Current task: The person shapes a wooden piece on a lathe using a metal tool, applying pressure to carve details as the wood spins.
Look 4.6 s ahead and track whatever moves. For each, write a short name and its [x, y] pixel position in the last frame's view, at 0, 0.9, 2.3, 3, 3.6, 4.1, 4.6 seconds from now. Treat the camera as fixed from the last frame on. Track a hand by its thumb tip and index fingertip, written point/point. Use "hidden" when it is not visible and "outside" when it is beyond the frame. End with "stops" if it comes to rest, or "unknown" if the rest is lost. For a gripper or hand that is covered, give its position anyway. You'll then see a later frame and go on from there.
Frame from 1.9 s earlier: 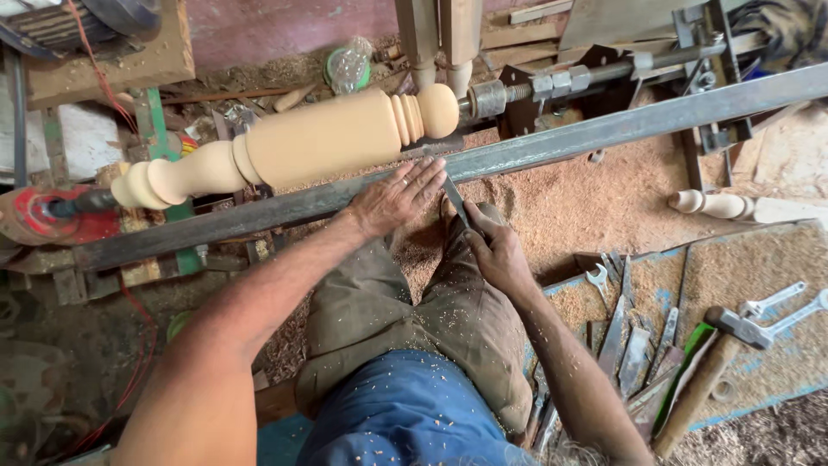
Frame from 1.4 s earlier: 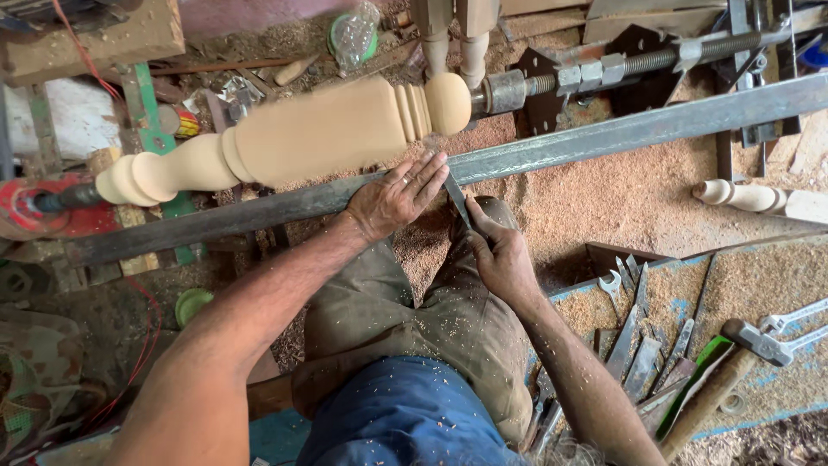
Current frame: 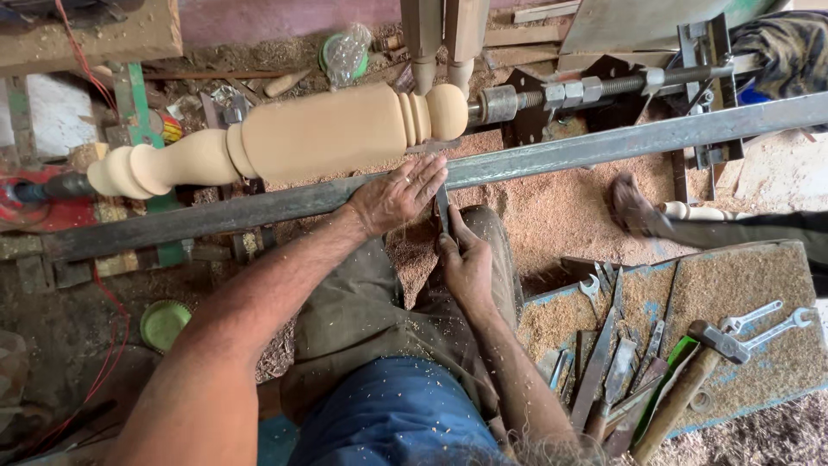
dark flat steel chisel: [442, 205] [450, 198] [452, 194] [468, 255] [445, 218] [454, 195] [444, 200]
left hand: [419, 187]/[439, 170] [416, 188]/[444, 170] [418, 175]/[448, 164] [459, 248]/[470, 236] [423, 251]/[425, 223] [425, 193]/[454, 179] [429, 204]/[443, 182]
right hand: [444, 241]/[452, 209] [462, 237]/[462, 209] [456, 230]/[463, 196] [480, 278]/[473, 250] [453, 262]/[453, 239] [461, 236]/[467, 204] [450, 238]/[456, 205]

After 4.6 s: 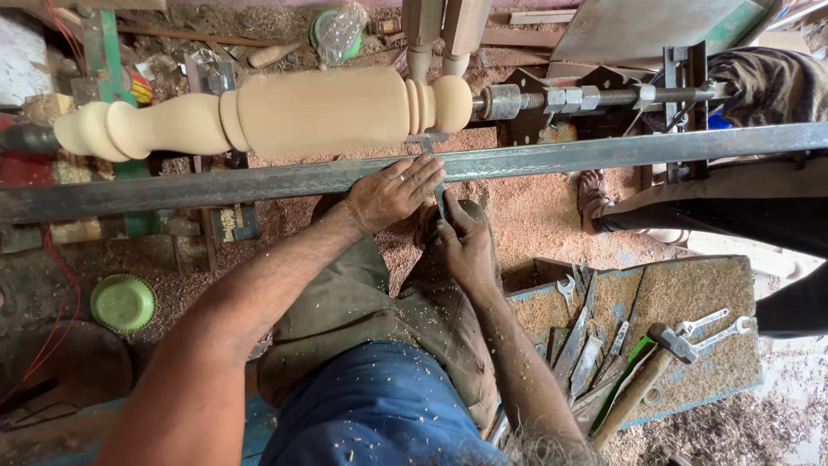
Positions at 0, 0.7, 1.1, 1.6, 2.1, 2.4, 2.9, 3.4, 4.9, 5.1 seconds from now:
dark flat steel chisel: [437, 188] [416, 185] [422, 189] [441, 192] [439, 186] [439, 183] [439, 182] [437, 184] [435, 182] [427, 182]
left hand: [422, 191]/[439, 169] [402, 204]/[420, 187] [410, 198]/[431, 187] [421, 191]/[444, 176] [415, 183]/[445, 165] [413, 177]/[446, 162] [416, 177]/[446, 164] [418, 171]/[450, 162] [431, 189]/[451, 176] [422, 193]/[443, 190]
right hand: [440, 226]/[448, 194] [393, 218]/[418, 191] [418, 232]/[435, 202] [451, 235]/[461, 202] [444, 220]/[455, 195] [447, 221]/[453, 196] [443, 214]/[451, 189] [445, 219]/[448, 196] [427, 226]/[443, 197] [409, 224]/[429, 195]

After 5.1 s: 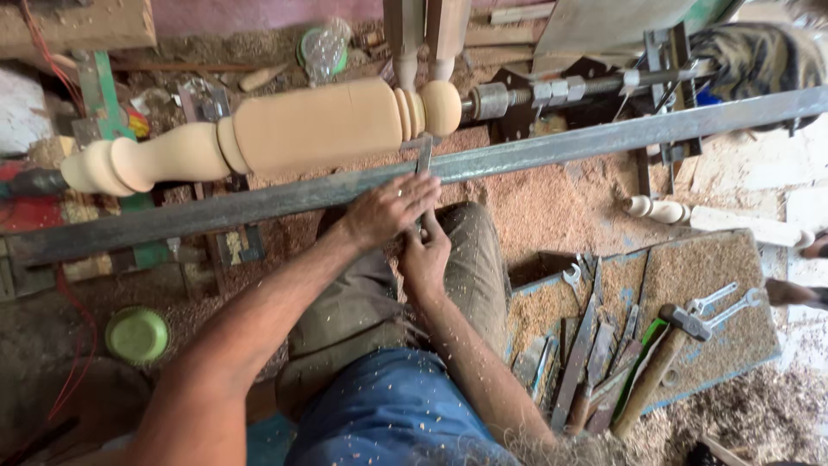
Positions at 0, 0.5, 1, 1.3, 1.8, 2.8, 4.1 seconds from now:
dark flat steel chisel: [420, 185] [406, 184] [404, 188] [405, 197] [409, 207] [516, 388] hidden
chisel with blue and silver handle: [540, 366] [540, 366] [540, 366] [540, 366] [540, 366] [540, 366] [485, 183]
left hand: [417, 197]/[437, 191] [374, 217]/[381, 227] [378, 217]/[388, 220] [384, 214]/[387, 225] [387, 211]/[390, 221] [424, 284]/[430, 273] [449, 190]/[471, 179]
right hand: [407, 227]/[424, 198] [388, 222]/[414, 194] [382, 216]/[411, 191] [382, 218]/[413, 193] [385, 218]/[414, 191] [511, 383]/[524, 379] [495, 222]/[488, 200]

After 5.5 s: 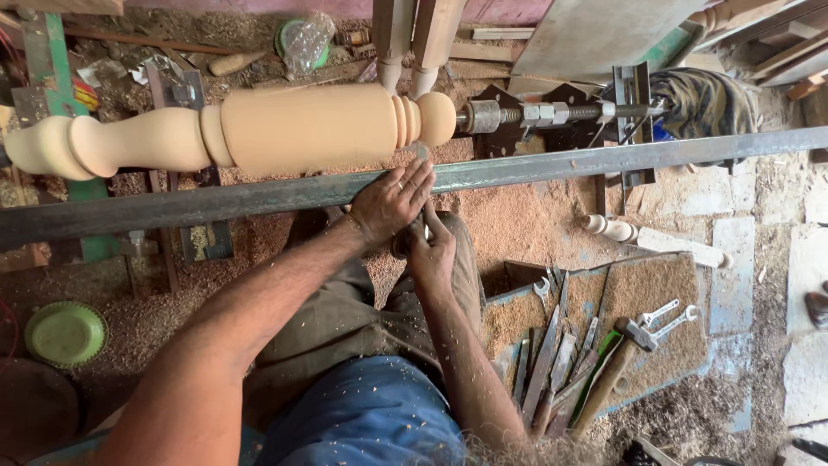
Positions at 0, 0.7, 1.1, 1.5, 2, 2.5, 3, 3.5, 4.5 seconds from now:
chisel with blue and silver handle: [424, 207] [416, 212] [411, 209] [404, 202] [407, 199] [408, 200] [416, 196] [424, 199] [453, 205]
left hand: [415, 190]/[430, 174] [407, 188]/[426, 176] [401, 192]/[418, 183] [394, 202]/[412, 187] [392, 200]/[412, 184] [396, 198]/[414, 185] [393, 194]/[419, 189] [399, 196]/[427, 193] [419, 198]/[446, 195]
right hand: [413, 224]/[426, 196] [404, 226]/[420, 194] [394, 215]/[412, 193] [384, 215]/[401, 193] [382, 211]/[398, 189] [383, 220]/[401, 197] [394, 228]/[410, 200] [409, 239]/[424, 213] [443, 238]/[448, 210]

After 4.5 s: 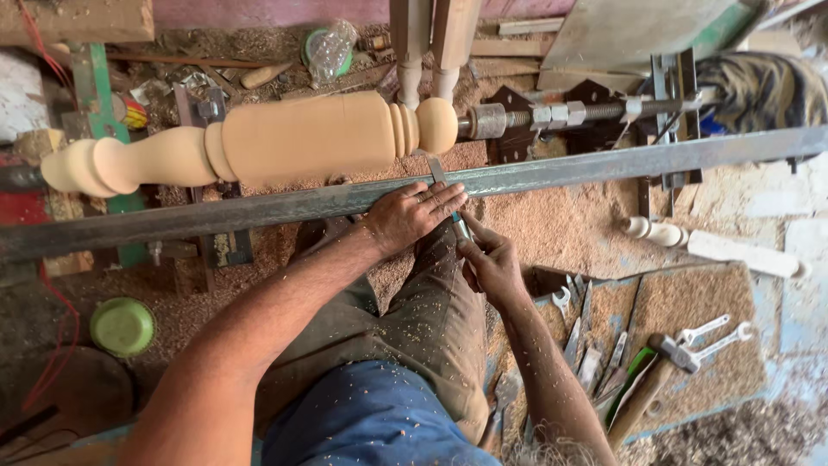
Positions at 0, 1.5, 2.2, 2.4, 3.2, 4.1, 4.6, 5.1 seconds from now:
chisel with blue and silver handle: [454, 214] [432, 232] [411, 208] [411, 208] [413, 206] [427, 178] [431, 168] [428, 169]
left hand: [434, 201]/[462, 196] [419, 210]/[444, 200] [399, 212]/[427, 200] [400, 210]/[428, 198] [392, 201]/[428, 190] [383, 175]/[429, 162] [392, 182]/[431, 153] [386, 191]/[426, 154]
right hand: [460, 243]/[465, 212] [429, 256]/[446, 217] [393, 228]/[415, 203] [393, 226]/[415, 200] [409, 228]/[423, 195] [439, 205]/[431, 171] [446, 200]/[430, 159] [443, 202]/[429, 163]

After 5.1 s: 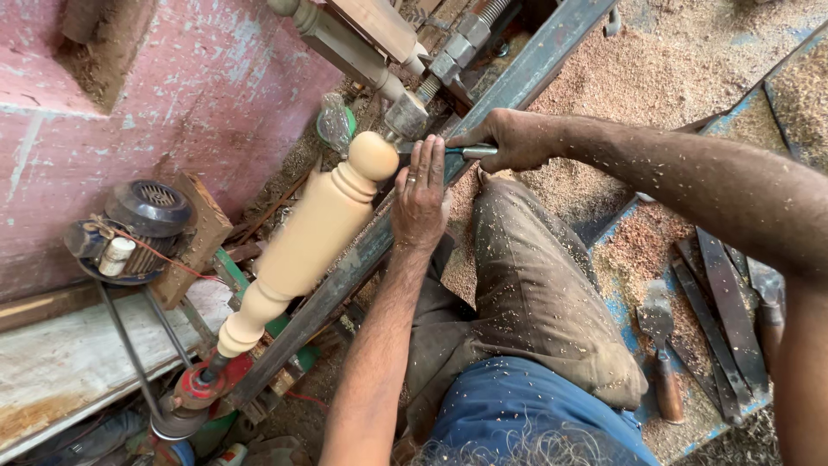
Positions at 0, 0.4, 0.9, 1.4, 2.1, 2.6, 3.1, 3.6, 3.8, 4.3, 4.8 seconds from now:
chisel with blue and silver handle: [452, 150] [451, 151] [450, 153] [448, 161] [447, 169] [449, 178] [447, 182] [443, 187] [443, 186] [454, 157] [450, 144]
left hand: [442, 190]/[436, 142] [445, 192]/[435, 141] [444, 189]/[435, 142] [445, 185]/[433, 146] [444, 177]/[434, 155] [443, 175]/[433, 158] [445, 176]/[434, 160] [440, 174]/[433, 162] [434, 170]/[433, 161] [445, 166]/[437, 137] [440, 170]/[433, 130]
right hand: [484, 167]/[446, 146] [486, 165]/[446, 145] [484, 171]/[445, 150] [482, 179]/[450, 156] [476, 189]/[442, 160] [476, 198]/[442, 164] [474, 206]/[445, 172] [465, 215]/[444, 169] [461, 214]/[443, 168] [472, 173]/[448, 149] [483, 162]/[444, 137]

